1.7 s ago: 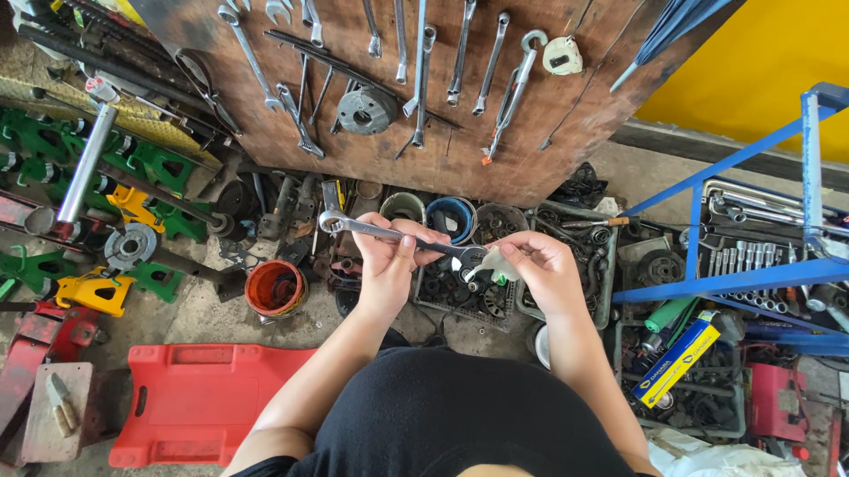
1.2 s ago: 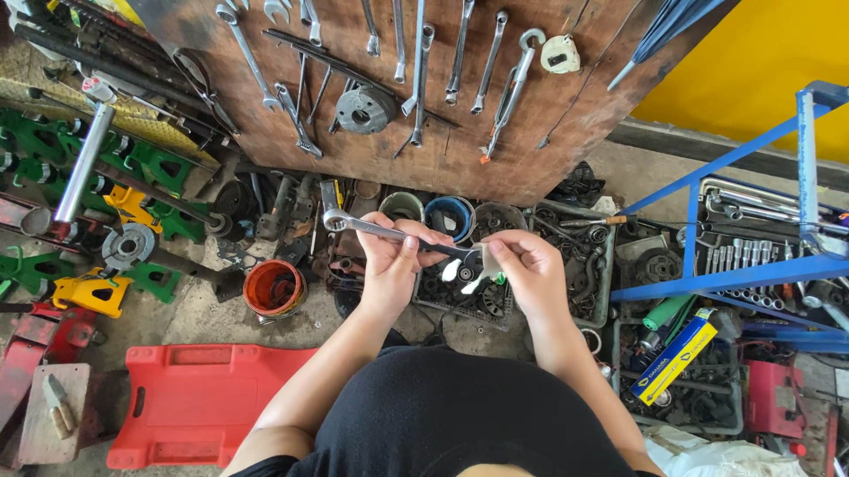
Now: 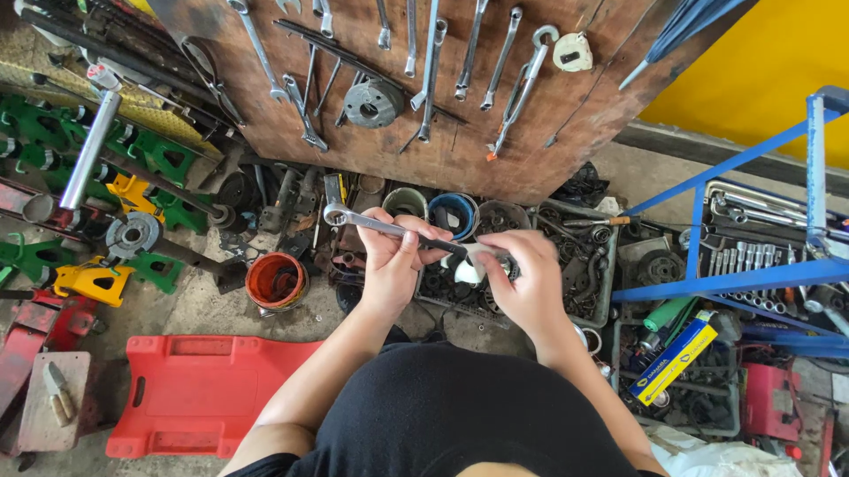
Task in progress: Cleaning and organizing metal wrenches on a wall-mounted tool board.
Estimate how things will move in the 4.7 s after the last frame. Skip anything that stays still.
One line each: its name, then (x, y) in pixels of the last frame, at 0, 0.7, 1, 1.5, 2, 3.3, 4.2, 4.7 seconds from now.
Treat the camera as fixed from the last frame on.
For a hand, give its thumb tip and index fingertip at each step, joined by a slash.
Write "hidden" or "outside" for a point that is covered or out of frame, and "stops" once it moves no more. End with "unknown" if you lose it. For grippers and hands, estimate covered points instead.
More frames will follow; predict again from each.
silver combination wrench: (405, 235) (411, 239) (417, 238) (417, 237) (415, 233) (390, 192) (291, 106) (236, 81)
small white cleaning cloth: (475, 262) (468, 287) (481, 270) (473, 279) (471, 287) (444, 250) (352, 154) (322, 146)
left hand: (413, 230)/(394, 220) (421, 234)/(403, 225) (427, 234)/(408, 224) (427, 234)/(407, 224) (415, 225)/(402, 211) (387, 179)/(381, 164) (294, 99)/(284, 84) (237, 78)/(224, 60)
right hand: (479, 256)/(485, 242) (469, 275)/(466, 264) (478, 255)/(480, 262) (480, 259)/(478, 261) (474, 272)/(473, 278) (433, 248)/(440, 248) (335, 156)/(351, 151) (309, 147)/(328, 145)

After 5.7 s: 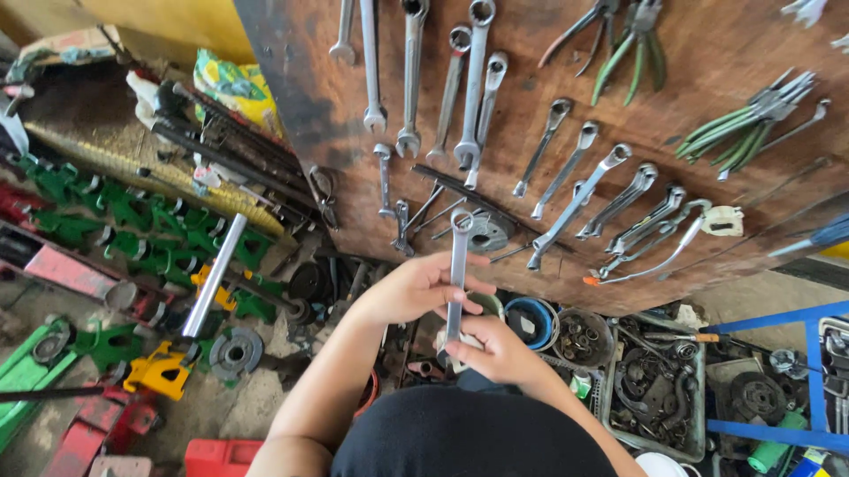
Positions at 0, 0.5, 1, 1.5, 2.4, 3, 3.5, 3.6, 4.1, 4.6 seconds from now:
silver combination wrench: (456, 282) (495, 264) (552, 209) (546, 114) (550, 16) (550, 12) (551, 24) (553, 24) (549, 31) (538, 23)
small white cleaning cloth: (458, 347) (499, 329) (550, 270) (561, 174) (559, 86) (558, 78) (559, 88) (560, 87) (559, 93) (554, 85)
left hand: (461, 296)/(487, 260) (485, 280)/(511, 248) (535, 214)/(560, 190) (537, 114)/(552, 94) outside outside outside outside outside outside
right hand: (449, 349)/(442, 346) (486, 323)/(479, 321) (541, 255)/(532, 256) (552, 158)/(543, 158) (552, 61)/(543, 60) (551, 52)/(544, 57) (553, 64)/(547, 66) (554, 63)/(547, 63) (552, 71)/(545, 72) (544, 63)/(535, 65)

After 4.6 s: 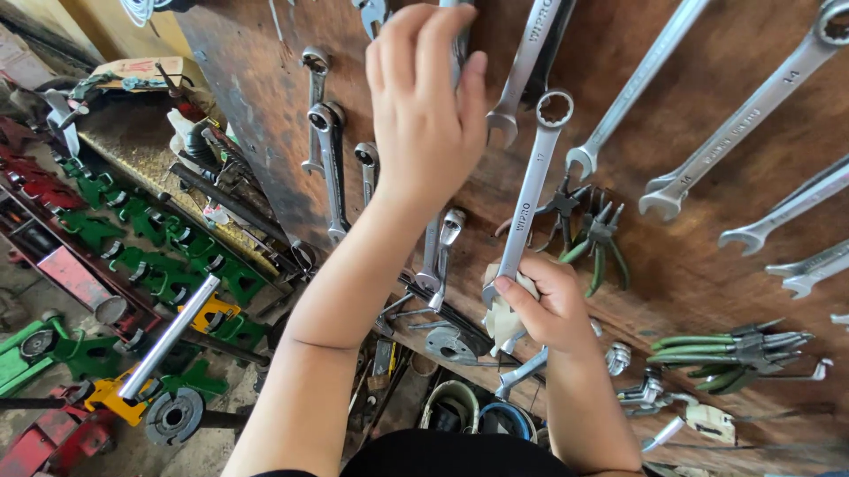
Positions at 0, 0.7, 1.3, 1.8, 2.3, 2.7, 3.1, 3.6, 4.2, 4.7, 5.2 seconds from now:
silver combination wrench: (529, 196) (500, 178) (495, 145) (495, 40) outside (504, 27) (504, 27) (504, 27) hidden hidden hidden
silver combination wrench: (455, 27) (426, 31) (365, 45) (385, 89) (386, 98) (399, 102) (414, 236) (381, 361) (373, 460) outside outside
small white cleaning cloth: (507, 313) (474, 303) (461, 282) (438, 230) (441, 174) (477, 166) (463, 326) (506, 388) outside outside outside
left hand: (474, 58)/(462, 10) (427, 65)/(410, 40) (357, 90)/(360, 103) (364, 203)/(361, 209) (357, 202)/(355, 207) (369, 196)/(368, 201) (381, 294)/(383, 291) (336, 403)/(335, 398) outside outside outside
right hand: (501, 282)/(493, 277) (466, 275)/(458, 271) (453, 243)/(444, 240) (429, 157)/(424, 158) (441, 82)/(433, 87) (467, 119)/(501, 103) (503, 300)/(506, 293) (546, 387)/(537, 383) outside outside outside

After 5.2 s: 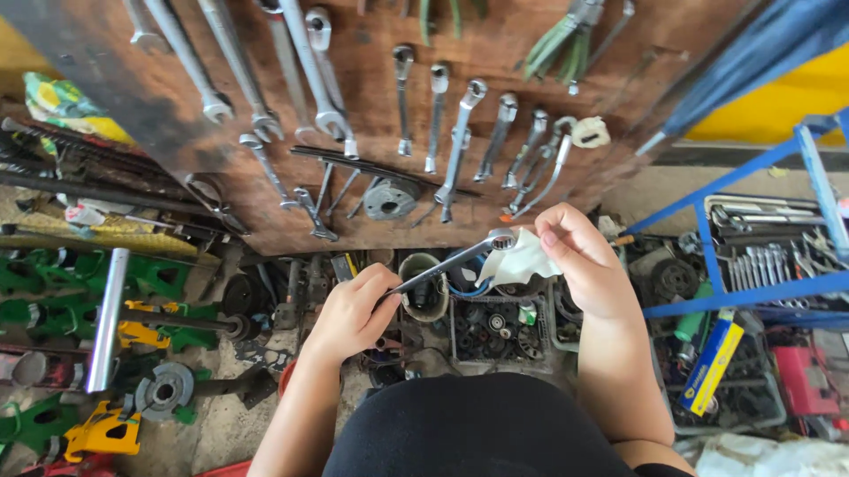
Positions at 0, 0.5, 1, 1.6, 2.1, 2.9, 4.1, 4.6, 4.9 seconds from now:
silver combination wrench: (436, 269) (556, 355) (626, 405) (642, 416) (643, 422) (623, 404) (622, 422) (611, 416) (623, 431)
small white cleaning cloth: (519, 260) (645, 358) (735, 422) (756, 433) (742, 423) (738, 395) (676, 412) (728, 423) (678, 431)
left hand: (397, 298)/(396, 288) (512, 376)/(512, 366) (577, 430)/(580, 417) (595, 438)/(597, 425) (602, 447)/(602, 434) (589, 432)/(587, 421) (594, 441)/(587, 427) (585, 437)/(582, 426) (595, 449)/(592, 431)
right hand: (543, 234)/(541, 239) (674, 311)/(663, 310) (764, 391)/(776, 389) (799, 416)/(801, 412) (747, 390)/(761, 389) (715, 417)/(750, 411) (695, 412)/(701, 412) (736, 439)/(758, 416) (688, 418)/(684, 398)

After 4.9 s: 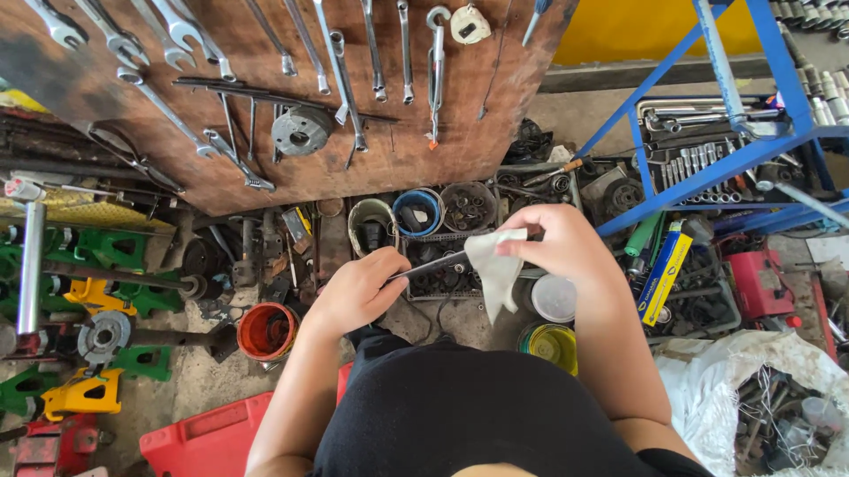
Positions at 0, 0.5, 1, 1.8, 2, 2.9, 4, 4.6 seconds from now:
silver combination wrench: (432, 265) (435, 268) (435, 269) (430, 268) (430, 260) (435, 270) (438, 265) (430, 288)
small white cleaning cloth: (495, 266) (497, 258) (497, 262) (482, 253) (484, 240) (492, 268) (494, 240) (484, 293)
left hand: (405, 282)/(404, 269) (405, 286)/(404, 272) (402, 287)/(401, 276) (397, 284)/(396, 275) (404, 282)/(403, 269) (401, 290)/(401, 280) (416, 289)/(412, 281) (391, 300)/(385, 294)
right hand: (500, 251)/(502, 237) (500, 253)/(496, 222) (506, 252)/(509, 244) (501, 259)/(508, 249) (507, 231)/(514, 226) (504, 256)/(510, 251) (512, 227)/(517, 225) (491, 291)/(496, 284)

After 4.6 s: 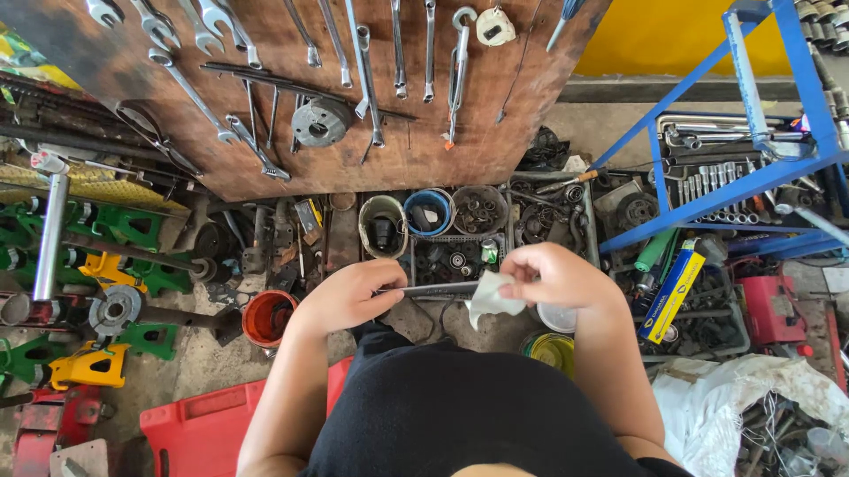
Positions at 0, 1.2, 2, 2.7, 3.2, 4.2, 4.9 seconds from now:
silver combination wrench: (440, 288) (450, 265) (475, 244) (487, 236) (491, 221) (506, 202) (479, 198)
small white cleaning cloth: (494, 297) (512, 271) (522, 218) (496, 229) (446, 256) (473, 262) (454, 256)
left hand: (400, 297)/(395, 290) (357, 271)/(413, 280) (405, 294)/(439, 265) (407, 280)/(449, 262) (392, 258)/(412, 204) (420, 275)/(426, 274) (411, 270)/(403, 266)
right hand: (501, 296)/(506, 288) (529, 243)/(524, 250) (520, 225)/(527, 208) (514, 216)/(503, 216) (446, 256)/(436, 257) (471, 249)/(462, 254) (459, 237)/(452, 249)

